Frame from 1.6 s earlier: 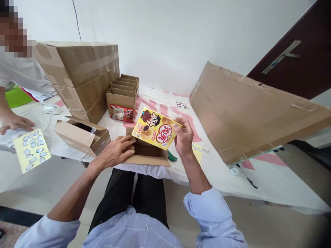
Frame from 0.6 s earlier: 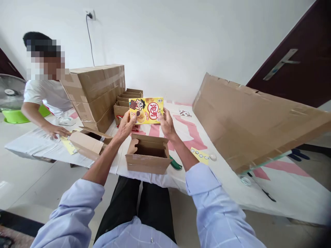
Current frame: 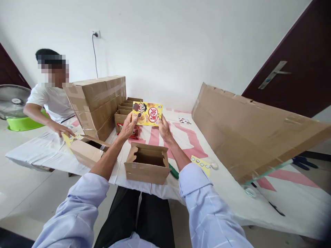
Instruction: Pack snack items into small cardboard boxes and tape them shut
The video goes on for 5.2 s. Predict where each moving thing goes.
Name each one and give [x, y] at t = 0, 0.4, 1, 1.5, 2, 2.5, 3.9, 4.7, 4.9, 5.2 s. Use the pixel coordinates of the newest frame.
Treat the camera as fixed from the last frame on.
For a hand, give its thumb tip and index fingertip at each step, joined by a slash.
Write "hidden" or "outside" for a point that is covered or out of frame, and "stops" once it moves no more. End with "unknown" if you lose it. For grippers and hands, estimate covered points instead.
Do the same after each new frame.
yellow snack box: [147, 114] [150, 105] [147, 121] [147, 130] [132, 119] [117, 124] [134, 152] [135, 151] [135, 151] [130, 148]
small open cardboard box: [147, 165] [147, 165] [147, 165] [147, 165] [147, 162] [144, 172] [130, 134] [127, 127] stops
left hand: [139, 115]/[138, 113] [140, 107]/[139, 103] [142, 124]/[139, 123] [141, 133]/[139, 120] [128, 124]/[118, 112] [111, 135]/[96, 120] [125, 156]/[126, 149] [137, 158]/[124, 146] [136, 160]/[122, 148] [136, 160]/[122, 148]
right hand: [156, 116]/[155, 110] [162, 107]/[161, 99] [152, 127]/[152, 121] [152, 137]/[153, 131] [159, 158]/[158, 156] [165, 162]/[160, 160] [142, 131]/[146, 134] [145, 145]/[145, 142] [145, 146]/[143, 143] [141, 146]/[139, 144]

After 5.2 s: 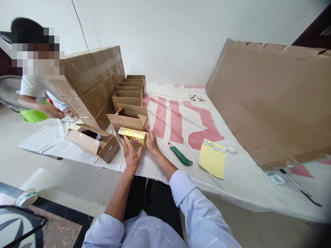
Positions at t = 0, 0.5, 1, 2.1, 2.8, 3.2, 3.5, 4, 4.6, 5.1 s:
yellow snack box: [132, 136] [128, 132] [130, 126] [129, 123] stops
left hand: [141, 146]/[124, 136] [135, 139]/[120, 130] [136, 132]/[123, 123] [139, 139]/[138, 136] [156, 164]/[156, 163] [157, 163]/[157, 164] [158, 165]/[158, 168] [164, 171]/[161, 175] [175, 179]/[172, 181] [171, 173]/[170, 169]
right hand: [145, 131]/[143, 129] [142, 133]/[141, 129] [144, 139]/[143, 135] [158, 152]/[150, 153] [156, 164]/[152, 163] [159, 165]/[156, 164] [160, 166]/[159, 165] [162, 170]/[163, 173] [173, 174]/[174, 178] [188, 171]/[187, 175]

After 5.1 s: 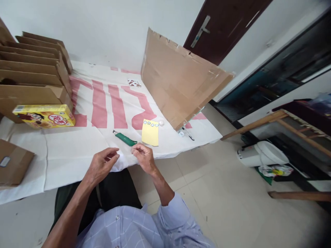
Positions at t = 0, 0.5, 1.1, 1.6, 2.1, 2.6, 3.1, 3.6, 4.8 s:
crumpled ball of clear tape: [161, 123] [161, 123] [161, 123] [163, 123] [165, 122] [103, 183] [78, 232] outside outside
left hand: [119, 156]/[119, 152] [85, 155]/[81, 153] [92, 152]/[89, 150] [97, 153]/[93, 150] [104, 153]/[100, 152] [99, 182]/[108, 165] [66, 239]/[87, 196] outside/[63, 235] outside
right hand: [133, 148]/[134, 151] [173, 126]/[172, 128] [164, 125]/[166, 127] [161, 121]/[162, 123] [164, 118]/[164, 122] [102, 185]/[104, 186] [102, 213]/[107, 207] outside outside

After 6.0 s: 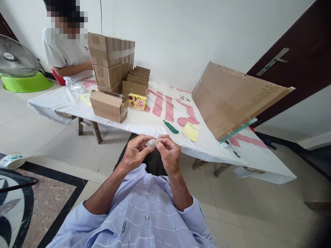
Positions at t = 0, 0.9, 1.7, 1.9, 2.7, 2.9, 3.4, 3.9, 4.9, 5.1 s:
left hand: [155, 148]/[154, 141] [152, 147]/[152, 139] [152, 147]/[152, 138] [150, 142]/[151, 140] [151, 143]/[153, 139] [151, 144]/[153, 142] [151, 143]/[152, 141] [150, 139]/[149, 137] [150, 142]/[149, 139] [151, 143]/[150, 140]
right hand: [156, 141]/[155, 144] [153, 139]/[152, 143] [150, 140]/[148, 145] [152, 139]/[147, 144] [150, 138]/[150, 147] [150, 138]/[150, 147] [153, 137]/[150, 146] stops

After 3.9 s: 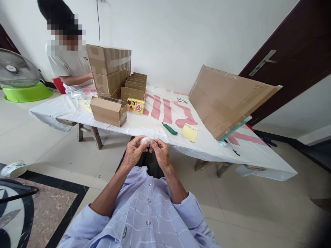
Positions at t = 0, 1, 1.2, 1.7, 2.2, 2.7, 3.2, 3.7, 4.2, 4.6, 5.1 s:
crumpled ball of clear tape: [145, 142] [146, 143] [147, 144] [147, 146] [143, 143] [144, 144] [146, 146] [150, 143] [153, 139] [156, 135] [146, 132]
left hand: [149, 141]/[148, 139] [149, 143]/[148, 141] [150, 144]/[150, 142] [151, 150]/[152, 142] [149, 144]/[145, 141] [147, 143]/[146, 143] [148, 144]/[150, 144] [150, 140]/[152, 139] [154, 138]/[155, 137] [158, 135]/[156, 134] [147, 131]/[146, 130]
right hand: [150, 140]/[149, 144] [150, 142]/[151, 145] [151, 142]/[150, 145] [151, 143]/[146, 147] [147, 144]/[143, 147] [144, 146]/[143, 146] [146, 145]/[144, 147] [151, 141]/[148, 143] [154, 137]/[150, 139] [157, 134]/[153, 136] [147, 132]/[144, 133]

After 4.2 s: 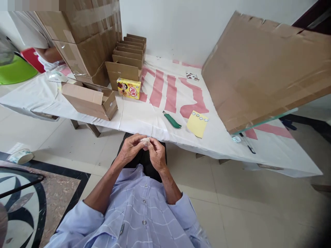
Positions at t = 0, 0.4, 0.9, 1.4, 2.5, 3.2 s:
crumpled ball of clear tape: [145, 142] [155, 127] [143, 116] [128, 115] [219, 124] [221, 125]
left hand: [147, 142]/[149, 139] [152, 136]/[151, 133] [139, 129]/[139, 126] [132, 127]/[133, 124] unknown
right hand: [146, 141]/[143, 141] [152, 135]/[148, 135] [140, 130]/[137, 130] [135, 129]/[134, 127] [217, 125]/[217, 125] [227, 128]/[227, 127]

